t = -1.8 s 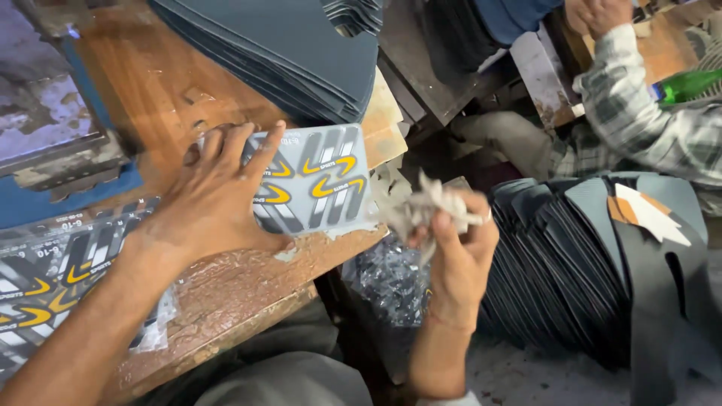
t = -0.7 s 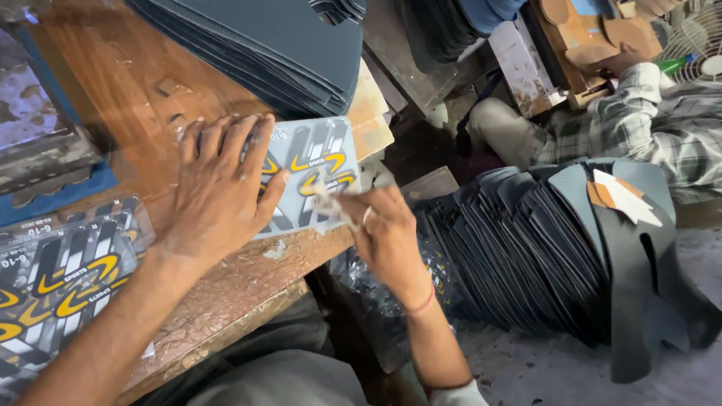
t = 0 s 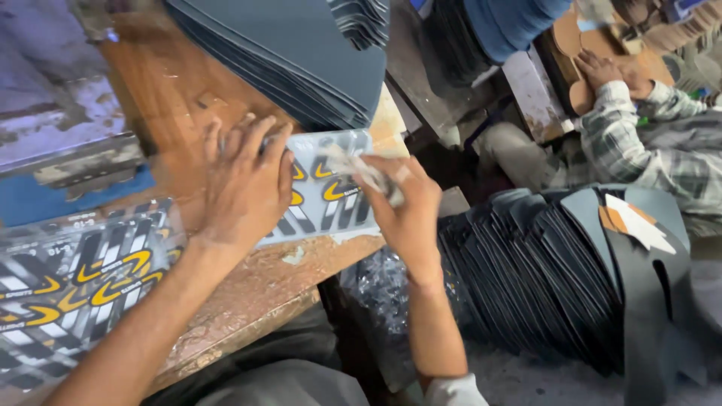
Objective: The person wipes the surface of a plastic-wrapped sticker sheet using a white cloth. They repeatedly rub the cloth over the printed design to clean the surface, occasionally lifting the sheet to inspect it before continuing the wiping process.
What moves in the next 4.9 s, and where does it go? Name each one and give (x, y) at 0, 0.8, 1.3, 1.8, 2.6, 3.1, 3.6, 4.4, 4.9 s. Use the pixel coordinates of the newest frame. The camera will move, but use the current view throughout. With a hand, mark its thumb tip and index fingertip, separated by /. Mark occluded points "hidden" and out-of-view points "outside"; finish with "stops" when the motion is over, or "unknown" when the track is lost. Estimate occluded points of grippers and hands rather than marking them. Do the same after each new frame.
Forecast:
white cloth: (359, 169) (422, 152) (413, 242) (360, 195) (365, 193) (383, 143) (428, 225) (359, 122) (367, 164)
clear printed sticker sheet: (302, 187) (302, 187) (301, 178) (81, 287) (81, 287) (81, 287) hidden hidden hidden
clear printed sticker sheet: hidden hidden hidden (306, 185) (306, 185) (306, 185) (129, 282) (80, 291) (80, 291)
left hand: (290, 158)/(286, 126) (290, 152)/(290, 136) (272, 162)/(294, 140) (221, 205)/(193, 140) (284, 149)/(290, 128) (283, 154)/(288, 135) (125, 234)/(122, 211) (281, 157)/(283, 129) (284, 164)/(288, 139)
right hand: (360, 181)/(364, 161) (412, 156)/(417, 148) (416, 254)/(416, 247) (367, 208)/(373, 192) (376, 199)/(375, 188) (386, 155)/(393, 149) (425, 233)/(427, 226) (365, 136)/(374, 129) (371, 174)/(371, 164)

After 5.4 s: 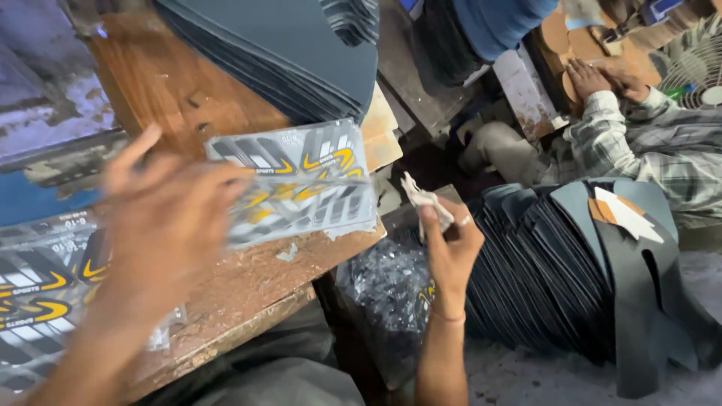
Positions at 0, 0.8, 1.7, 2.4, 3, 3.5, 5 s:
white cloth: (425, 204) (297, 119) (416, 160) (312, 186) (362, 141) (384, 148) (348, 194)
clear printed sticker sheet: (282, 203) (74, 290) (74, 290) hidden hidden hidden hidden
left hand: (230, 189)/(232, 179) (268, 150)/(267, 127) (275, 152)/(277, 141) (256, 155)/(236, 109) (261, 149)/(271, 123) (270, 154)/(274, 137) (272, 154)/(275, 134)
right hand: (426, 207)/(429, 200) (308, 127)/(307, 117) (408, 161)/(413, 156) (318, 189)/(316, 174) (364, 151)/(366, 142) (383, 152)/(386, 146) (364, 197)/(366, 187)

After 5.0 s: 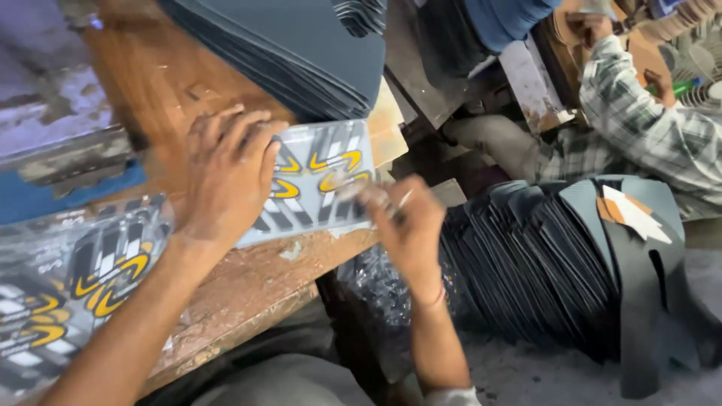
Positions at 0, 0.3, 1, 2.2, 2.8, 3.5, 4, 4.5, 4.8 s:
white cloth: (355, 189) (357, 167) (414, 220) (351, 165) (404, 229) (367, 193) (301, 122) (341, 197) (373, 131)
clear printed sticker sheet: (302, 180) (302, 180) (79, 292) (55, 295) (55, 295) hidden hidden hidden hidden
clear printed sticker sheet: hidden hidden (300, 183) (300, 183) (299, 179) (66, 293) stops
left hand: (276, 147)/(280, 125) (277, 152)/(284, 133) (103, 233)/(78, 197) (278, 153)/(287, 121) (289, 156)/(283, 128) (183, 215)/(153, 153) (272, 154)/(267, 123) (275, 155)/(274, 131) (275, 158)/(273, 138)
right hand: (371, 193)/(374, 183) (365, 170)/(367, 161) (422, 230)/(430, 216) (364, 171)/(363, 160) (407, 241)/(407, 233) (371, 203)/(384, 185) (310, 137)/(313, 132) (353, 204)/(355, 197) (381, 144)/(389, 146)

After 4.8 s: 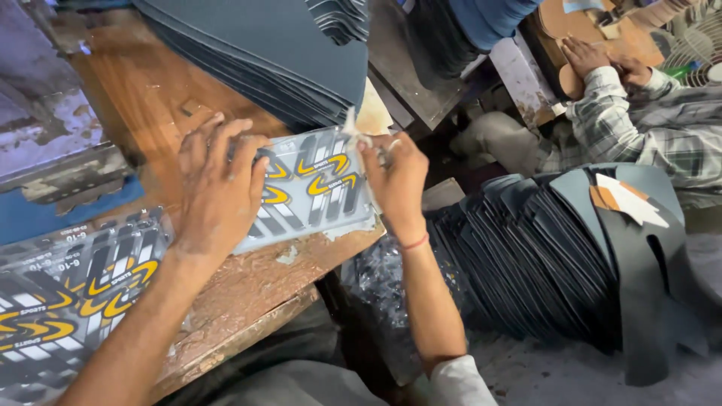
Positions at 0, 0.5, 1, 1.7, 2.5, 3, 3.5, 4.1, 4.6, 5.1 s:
white cloth: (359, 133) (423, 223) (286, 175) (346, 196) (381, 207) (299, 125) (344, 192) (413, 204) (286, 186) (373, 158)
clear printed sticker sheet: (293, 187) (137, 296) (69, 304) (69, 304) hidden hidden hidden hidden hidden hidden
clear printed sticker sheet: hidden hidden hidden hidden (292, 191) (292, 191) (292, 191) (207, 259) (75, 288) (75, 288)
left hand: (265, 163)/(262, 145) (105, 260)/(100, 244) (265, 155)/(259, 126) (268, 163)/(269, 143) (157, 233)/(129, 181) (261, 161)/(258, 136) (264, 162)/(269, 145) (164, 232)/(169, 218) (261, 156)/(244, 120) (260, 157)/(260, 134)
right hand: (367, 145)/(376, 146) (430, 224)/(436, 205) (298, 183)/(294, 170) (346, 196)/(350, 192) (385, 211)/(386, 200) (301, 132)/(310, 135) (343, 199)/(348, 192) (416, 203)/(421, 203) (289, 193)/(290, 184) (361, 153)/(373, 157)

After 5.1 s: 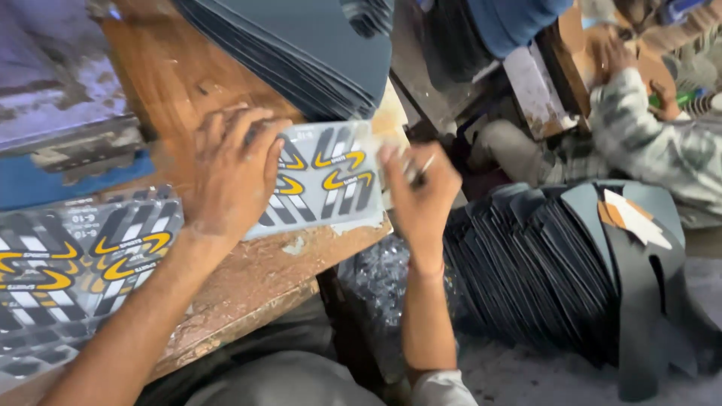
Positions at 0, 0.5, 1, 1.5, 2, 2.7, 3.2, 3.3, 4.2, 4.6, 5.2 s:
white cloth: (395, 161) (400, 145) (393, 201) (324, 121) (361, 188) (414, 213) (323, 128) (323, 123) (429, 179) (409, 231) (302, 170)
clear printed sticker sheet: hidden hidden (308, 186) (308, 186) (308, 186) (90, 291) (72, 291) (72, 291) (72, 291) hidden hidden
clear printed sticker sheet: hidden hidden hidden hidden hidden (307, 187) (307, 187) (307, 187) (308, 185) (227, 253) (83, 283)
left hand: (281, 151)/(283, 128) (283, 157)/(284, 145) (196, 227)/(170, 167) (277, 152)/(279, 124) (280, 157)/(286, 138) (102, 241)/(89, 217) (274, 156)/(270, 125) (274, 156)/(272, 127) (277, 157)/(270, 129) (179, 229)/(189, 206) (282, 154)/(278, 124)
right hand: (383, 155)/(395, 161) (399, 150)/(404, 151) (391, 202)/(397, 200) (322, 131)/(335, 137) (360, 197)/(367, 193) (420, 215)/(422, 220) (316, 156)/(325, 155) (324, 129)/(337, 135) (417, 176)/(425, 178) (415, 236)/(418, 238) (315, 185)/(313, 171)

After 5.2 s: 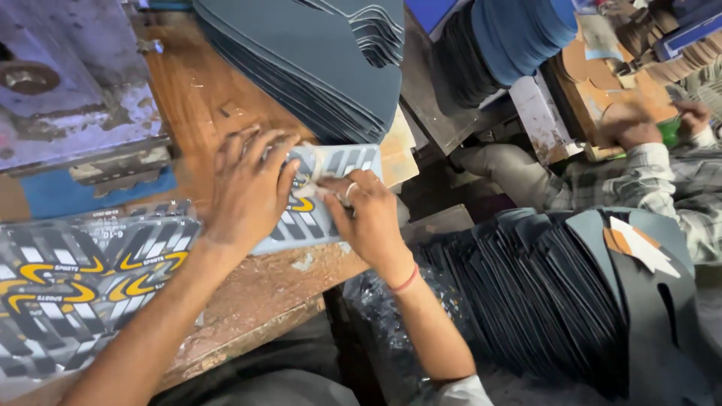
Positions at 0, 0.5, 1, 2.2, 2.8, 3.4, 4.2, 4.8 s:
white cloth: (314, 180) (368, 194) (415, 173) (404, 268) (313, 180) (363, 194) (429, 235) (321, 174)
clear printed sticker sheet: (316, 196) (316, 196) (316, 196) (313, 203) (97, 294) (97, 294) hidden hidden
clear printed sticker sheet: hidden hidden hidden hidden (317, 194) (317, 194) (199, 285) (116, 277)
left hand: (296, 165)/(293, 136) (296, 166)/(300, 145) (295, 171)/(302, 147) (285, 194)/(288, 183) (297, 168)/(292, 132) (295, 166)/(296, 144) (188, 248)/(179, 229) (297, 166)/(291, 139)
right hand: (326, 194)/(324, 181) (383, 191)/(391, 198) (411, 174)/(419, 175) (409, 277)/(411, 276) (325, 194)/(326, 181) (378, 198)/(388, 196) (438, 239)/(442, 234) (338, 216)/(318, 193)

